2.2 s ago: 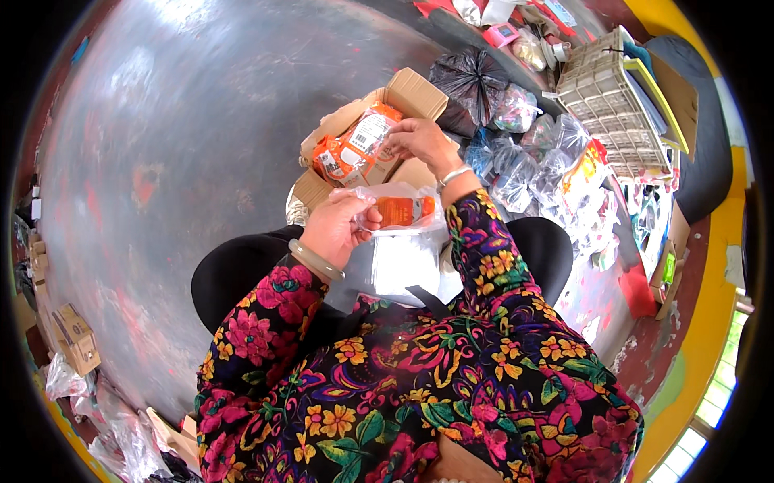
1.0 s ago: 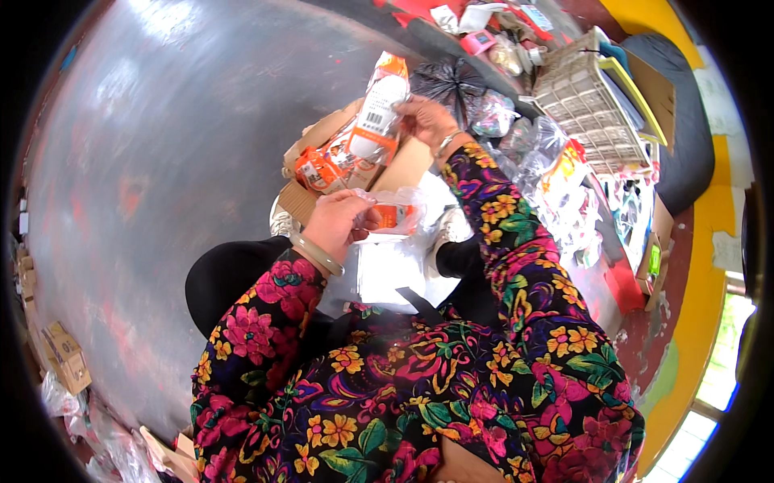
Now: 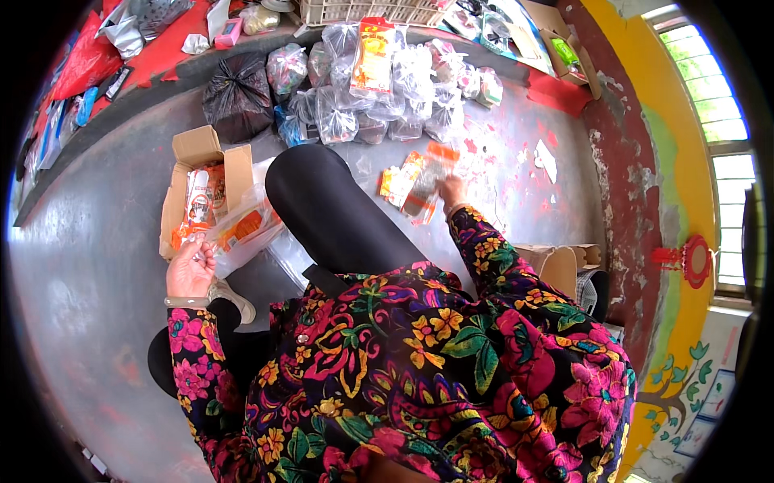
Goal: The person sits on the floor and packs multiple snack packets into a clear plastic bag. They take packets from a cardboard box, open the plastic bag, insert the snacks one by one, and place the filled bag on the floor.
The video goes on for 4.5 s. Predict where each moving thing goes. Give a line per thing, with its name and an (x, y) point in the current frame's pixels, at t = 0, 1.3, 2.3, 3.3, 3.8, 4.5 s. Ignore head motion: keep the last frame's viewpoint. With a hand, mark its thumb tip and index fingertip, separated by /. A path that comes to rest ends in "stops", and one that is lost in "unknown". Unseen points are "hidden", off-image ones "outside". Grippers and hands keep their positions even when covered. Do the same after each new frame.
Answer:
clear plastic bag: (246, 232) (211, 246) (205, 262) (232, 246) stops
orange and white snack packet: (200, 203) (200, 203) (226, 199) (206, 137) (231, 232) (246, 244)
left hand: (195, 238)/(198, 237) (226, 242)/(234, 240) (229, 243)/(234, 244) (199, 244)/(207, 245) (193, 246)/(200, 243) (201, 248)/(209, 248)
right hand: (437, 180)/(438, 184) (207, 219)/(211, 218) (238, 237)/(241, 225) (215, 149)/(205, 147) (259, 226)/(256, 224) (253, 237)/(256, 232)

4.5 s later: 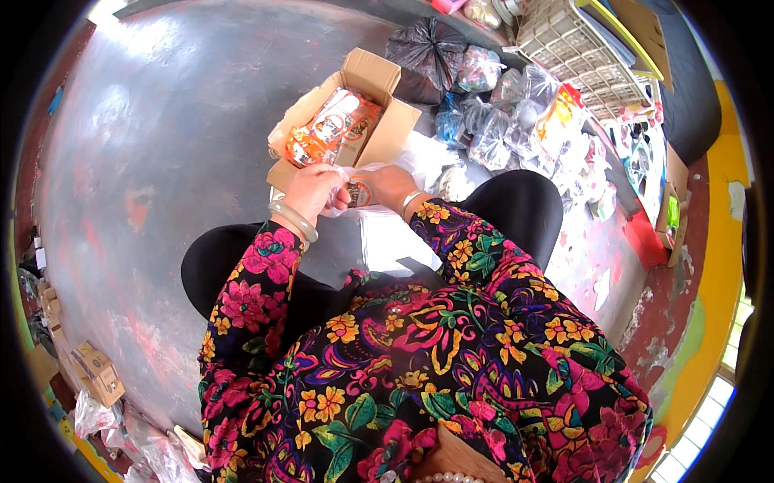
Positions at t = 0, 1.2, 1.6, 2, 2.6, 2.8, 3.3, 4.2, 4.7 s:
clear plastic bag: (359, 193) (337, 177) (328, 183) (335, 181) (347, 177) (340, 171) (322, 156) (345, 177) (335, 175)
orange and white snack packet: (327, 128) (327, 128) (327, 128) (338, 123) (537, 121) (588, 193) (543, 252) (509, 242) hidden
orange and white snack packet: hidden hidden hidden hidden (350, 112) (350, 112) (350, 112) (350, 112) (351, 134)
left hand: (341, 175)/(347, 179) (342, 212)/(334, 215) (350, 216)/(345, 218) (357, 211)/(351, 214) (316, 170)/(315, 177) (315, 152)/(314, 159) (281, 137)/(281, 141) (309, 181)/(310, 184) (341, 220)/(338, 231)
right hand: (370, 190)/(374, 186) (363, 118)/(361, 122) (346, 125)/(348, 123) (352, 122)/(354, 124) (580, 98)/(574, 100) (618, 189)/(617, 188) (551, 245)/(551, 249) (517, 163)/(511, 168) (361, 122)/(346, 120)

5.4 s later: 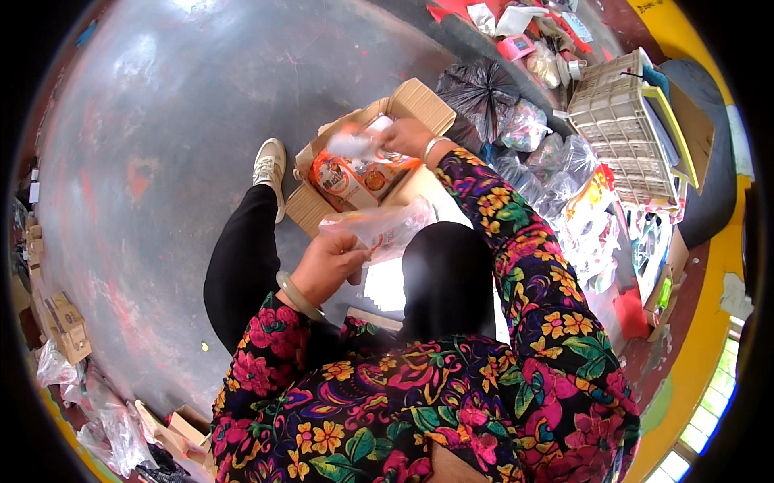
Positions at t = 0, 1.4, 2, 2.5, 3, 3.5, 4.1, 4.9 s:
clear plastic bag: (377, 231) (364, 228) (369, 243) (358, 242) (370, 246) (387, 242) stops
orange and white snack packet: (369, 147) (365, 208) hidden hidden hidden hidden hidden hidden
orange and white snack packet: (339, 180) (339, 180) (339, 180) (344, 176) (351, 159) (456, 104) (486, 97) (431, 66)
left hand: (366, 253)/(366, 261) (326, 216)/(336, 220) (339, 234)/(346, 243) (358, 254)/(364, 265) (358, 249)/(364, 260) (349, 236)/(355, 244) stops
right hand: (385, 148)/(382, 144) (393, 221)/(389, 218) (365, 207)/(367, 206) (363, 181)/(368, 173) (362, 169)/(362, 163) (470, 99)/(425, 100) (503, 71)/(438, 46) (456, 83)/(449, 60)

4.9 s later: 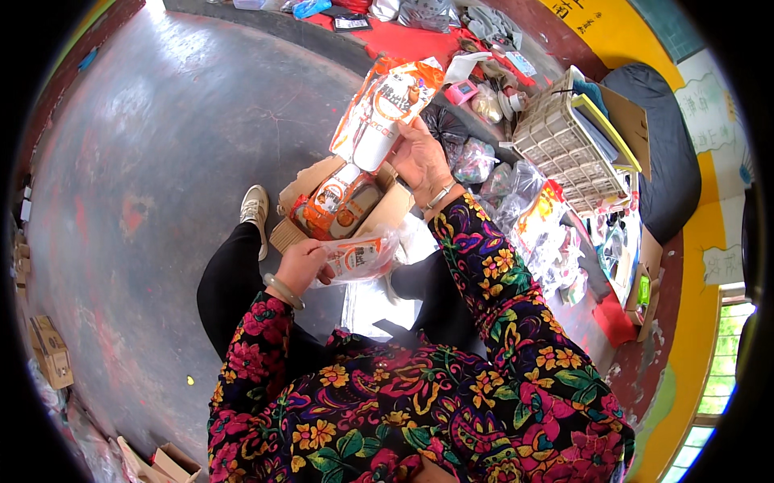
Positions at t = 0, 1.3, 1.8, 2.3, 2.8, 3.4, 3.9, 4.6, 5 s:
clear plastic bag: (360, 257) (343, 262) (342, 263) (343, 256) (349, 256) (341, 251) (344, 253) (356, 256) (348, 260)
orange and white snack packet: (385, 112) (336, 261) (336, 262) (340, 256) hidden hidden hidden hidden hidden
orange and white snack packet: (333, 194) (333, 194) (333, 194) (333, 194) (333, 194) (330, 193) (342, 197) (378, 144) (357, 211)
left hand: (326, 248)/(332, 257) (308, 239)/(318, 235) (311, 239)/(320, 237) (316, 244)/(319, 253) (332, 268)/(332, 277) (339, 267)/(338, 278) (341, 267)/(340, 277) (326, 251)/(331, 257) (314, 244)/(321, 244)
right hand: (401, 121)/(396, 105) (352, 250)/(342, 250) (344, 255)/(332, 248) (370, 243)/(369, 242) (358, 197)/(357, 198) (337, 198)/(324, 189) (348, 193)/(344, 191) (404, 150)/(398, 149) (382, 209)/(372, 203)

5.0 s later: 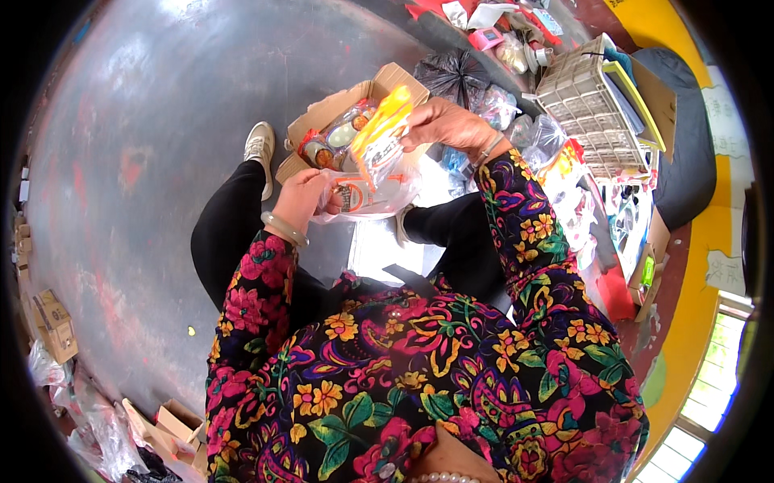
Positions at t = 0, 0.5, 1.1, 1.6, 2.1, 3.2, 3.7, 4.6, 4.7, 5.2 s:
clear plastic bag: (363, 197) (359, 196) (351, 199) (369, 199) (364, 195) (361, 198) (364, 199) (354, 199) (350, 198) (342, 197)
orange and white snack packet: (382, 135) (353, 191) (345, 200) hidden hidden hidden hidden hidden hidden hidden
red-edged clear snack packet: (345, 139) (345, 139) (345, 139) (345, 139) (349, 131) (332, 118) (323, 107) (347, 112) (341, 119) (332, 113)
left hand: (326, 178)/(334, 179) (325, 171)/(333, 175) (329, 179)/(339, 185) (345, 190)/(352, 202) (354, 199)/(359, 208) (359, 203)/(362, 217) (359, 202)/(362, 218) (362, 204)/(364, 218) stops
right hand: (406, 141)/(393, 135) (380, 184)/(378, 184) (351, 195)/(346, 193) (387, 121)/(386, 120) (367, 156)/(358, 150) (360, 134)/(355, 128) (344, 131)/(342, 125) (365, 123)/(363, 123) (356, 129)/(355, 129) (342, 121)/(344, 128)

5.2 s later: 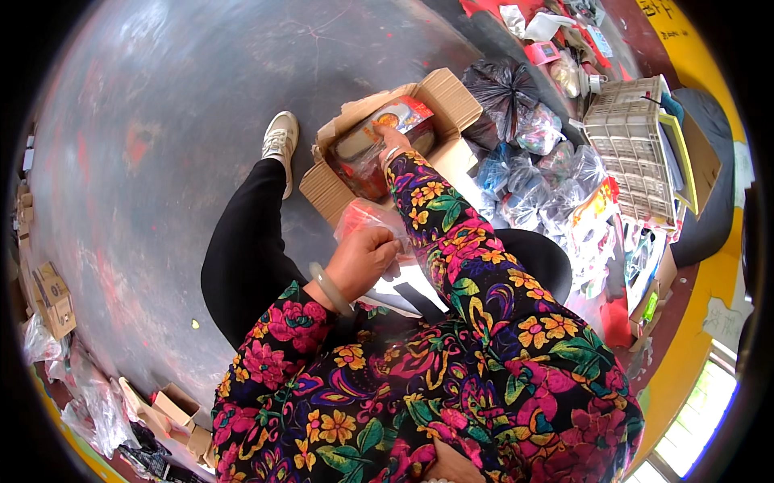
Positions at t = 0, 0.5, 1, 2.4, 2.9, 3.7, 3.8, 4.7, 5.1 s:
clear plastic bag: (375, 228) (406, 243) (406, 248) (397, 242) (399, 256) (391, 228) (391, 227) (383, 230) (387, 232)
red-edged clear snack packet: (377, 133) (424, 89) (590, 194) (471, 254) hidden hidden hidden hidden hidden
left hand: (397, 244)/(397, 258) (396, 243)/(397, 255) (390, 229)/(396, 230) (379, 215)/(384, 219) (367, 229)/(375, 235) (381, 233)/(390, 246) stops
right hand: (378, 121)/(378, 128) (425, 84)/(422, 78) (589, 201)/(587, 197) (487, 262)/(485, 262) (438, 130)/(428, 119) (427, 158)/(415, 158) (424, 151)/(416, 152) (424, 164)/(410, 154) (416, 165)/(414, 164)

